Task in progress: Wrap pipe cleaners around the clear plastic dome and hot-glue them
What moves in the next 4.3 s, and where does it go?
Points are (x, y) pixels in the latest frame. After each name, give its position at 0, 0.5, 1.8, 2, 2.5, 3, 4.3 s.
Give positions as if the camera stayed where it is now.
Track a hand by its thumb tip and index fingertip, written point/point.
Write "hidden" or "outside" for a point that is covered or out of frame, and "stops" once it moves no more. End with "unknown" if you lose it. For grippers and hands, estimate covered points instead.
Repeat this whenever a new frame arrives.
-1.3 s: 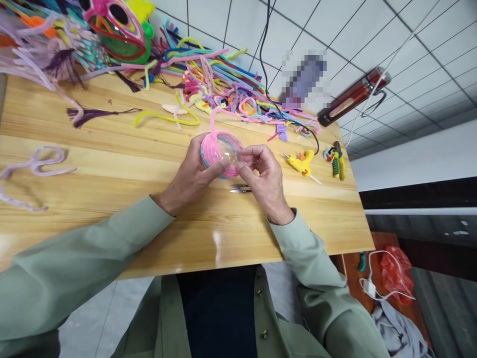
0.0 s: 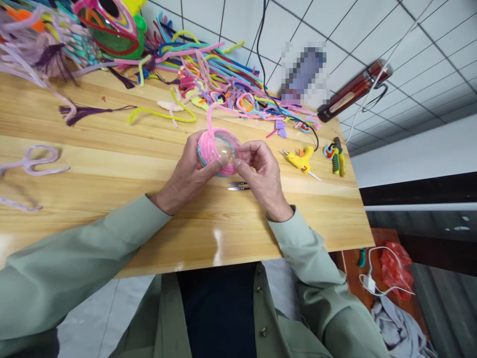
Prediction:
clear plastic dome wrapped in pink and blue pipe cleaners: (219, 153) (223, 157) (223, 155) (222, 152) (223, 153) (222, 153) (226, 163)
left hand: (228, 160)/(217, 135) (230, 161)/(220, 138) (225, 150)/(219, 140) (221, 144)/(217, 136) (224, 142)/(231, 139) (232, 166)/(212, 131) (236, 182)/(231, 143)
right hand: (231, 160)/(237, 152) (235, 157)/(240, 155) (246, 161)/(249, 137) (232, 178)/(239, 142) (232, 176)/(233, 149) (240, 171)/(243, 146) (236, 160)/(230, 155)

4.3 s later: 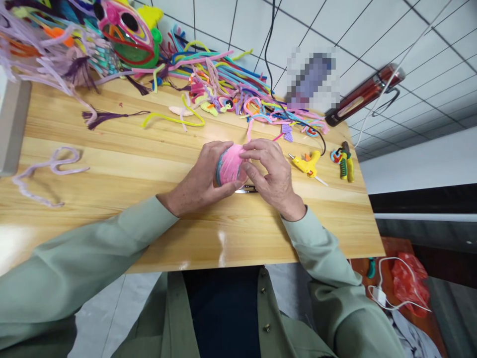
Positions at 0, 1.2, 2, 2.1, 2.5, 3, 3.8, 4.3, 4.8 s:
left hand: (241, 185)/(237, 147) (239, 182)/(236, 149) (235, 179)/(231, 150) (234, 178)/(229, 149) (230, 170)/(225, 149) (223, 162)/(221, 146) (218, 151)/(224, 144) (225, 160)/(226, 137) (225, 160)/(218, 144)
right hand: (242, 164)/(236, 158) (249, 168)/(238, 150) (235, 183)/(231, 157) (235, 183)/(229, 156) (235, 182)/(228, 153) (231, 180)/(226, 149) (224, 186)/(223, 148) (228, 188)/(231, 144) (227, 188)/(225, 153)

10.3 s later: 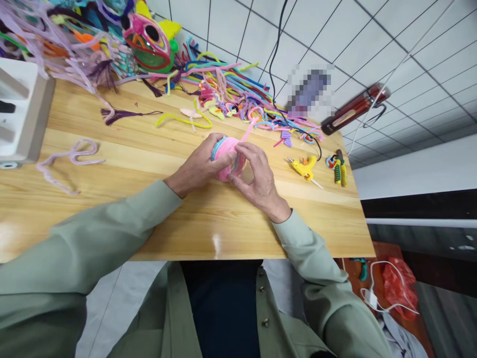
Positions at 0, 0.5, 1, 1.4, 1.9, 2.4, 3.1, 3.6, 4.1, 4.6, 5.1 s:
clear plastic dome wrapped in pink and blue pipe cleaners: (228, 159) (227, 159) (225, 153) (224, 148) (227, 150) (231, 153) (234, 155) (234, 158) stops
yellow hot glue gun: (303, 168) (303, 168) (302, 170) (299, 169) (298, 140) (280, 151) (275, 156) stops
right hand: (227, 175)/(231, 147) (229, 175)/(231, 147) (310, 167)/(299, 163) (307, 170)/(297, 165) (285, 155)/(281, 160) (271, 164)/(270, 175) (268, 171)/(270, 179) (268, 170)/(261, 171) (268, 168)/(260, 171) (267, 168)/(263, 172) (268, 169)/(263, 173)

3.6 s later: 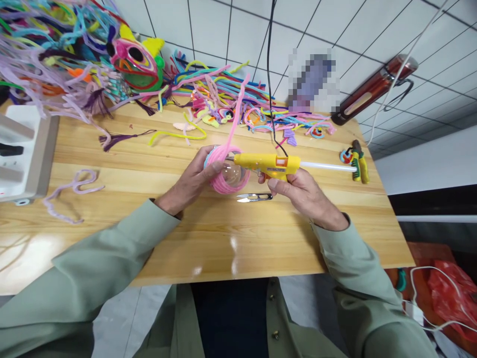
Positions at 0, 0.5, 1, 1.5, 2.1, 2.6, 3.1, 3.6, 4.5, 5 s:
yellow hot glue gun: (270, 166) (271, 165) (270, 165) (270, 164) (270, 165) (269, 166) (270, 164) (271, 163) (271, 164) (305, 161)
right hand: (265, 182)/(259, 182) (264, 180)/(257, 182) (263, 180)/(260, 183) (263, 181)/(261, 184) (262, 180)/(266, 188) (262, 181)/(263, 186) (263, 181)/(266, 186) (264, 179)/(268, 186) (263, 179)/(267, 189) (307, 169)/(305, 150)

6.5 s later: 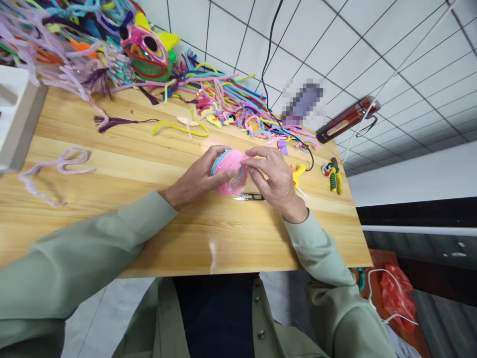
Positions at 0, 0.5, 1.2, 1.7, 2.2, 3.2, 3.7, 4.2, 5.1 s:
clear plastic dome wrapped in pink and blue pipe cleaners: (229, 172) (228, 167) (229, 168) (230, 169) (227, 167) (229, 162) (228, 162) stops
left hand: (238, 171)/(232, 153) (234, 164)/(228, 148) (238, 169)/(229, 149) (238, 178)/(230, 149) (233, 172)/(229, 145) (228, 164)/(232, 153) (231, 172)/(235, 150) (230, 171)/(235, 150) (222, 164)/(232, 142)
right hand: (248, 167)/(238, 165) (229, 179)/(232, 156) (231, 183)/(232, 157) (232, 182)/(233, 156) (231, 181)/(231, 154) (226, 170)/(231, 148) (228, 170)/(230, 146) (229, 172)/(229, 145) (230, 179)/(227, 144)

